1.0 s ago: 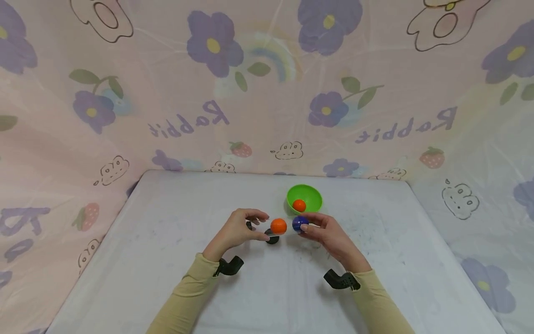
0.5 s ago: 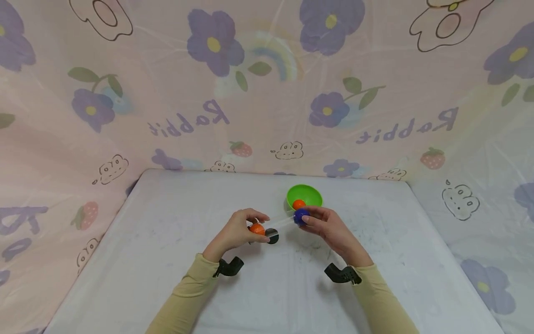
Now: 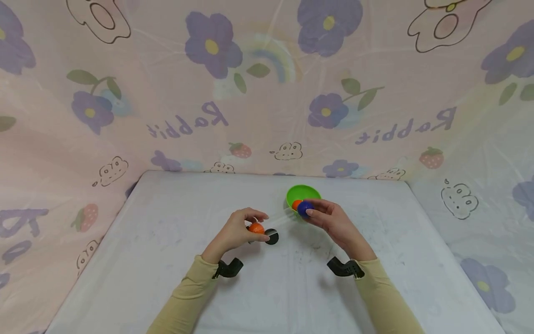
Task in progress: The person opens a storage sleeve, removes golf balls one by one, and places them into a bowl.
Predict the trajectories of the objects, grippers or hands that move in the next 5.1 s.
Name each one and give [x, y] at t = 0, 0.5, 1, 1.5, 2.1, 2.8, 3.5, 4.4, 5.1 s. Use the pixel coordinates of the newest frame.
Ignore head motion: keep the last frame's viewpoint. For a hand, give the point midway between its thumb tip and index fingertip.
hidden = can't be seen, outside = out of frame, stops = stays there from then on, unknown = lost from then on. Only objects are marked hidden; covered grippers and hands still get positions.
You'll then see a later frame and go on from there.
blue golf ball: [305, 209] [311, 202] [312, 198] [308, 200] [305, 205] [301, 208] stops
right hand: [308, 208] [315, 199] [315, 196] [310, 199] [307, 204] [307, 206] [308, 203] [312, 208] [305, 223]

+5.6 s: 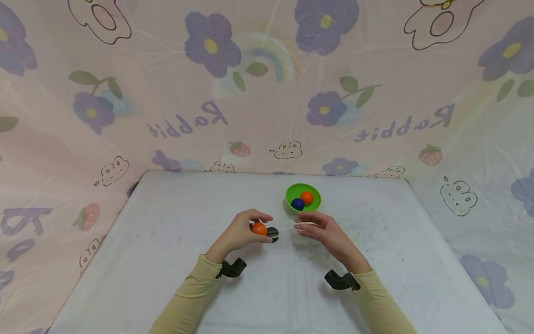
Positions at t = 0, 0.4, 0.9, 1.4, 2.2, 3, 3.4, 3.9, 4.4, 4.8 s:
orange golf ball: [259, 229] [258, 226] [260, 225] [287, 227] [301, 226] [307, 215] [311, 206] [312, 199] stops
right hand: [302, 223] [300, 225] [300, 226] [299, 226] [301, 225] [308, 214] [311, 205] [313, 198] stops

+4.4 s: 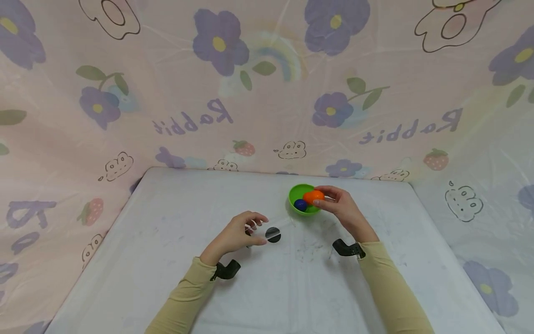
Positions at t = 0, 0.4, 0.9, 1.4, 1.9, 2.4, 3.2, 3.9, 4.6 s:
orange golf ball: [317, 198] [315, 199] [311, 200] [309, 203] [308, 205] stops
left hand: [269, 233] [269, 234] [269, 234] [269, 234] [270, 233] [269, 234] [270, 235] [270, 232] [271, 222]
right hand: [317, 197] [316, 198] [313, 201] [310, 204] [309, 205] [308, 205] [308, 205] [310, 203] [314, 206]

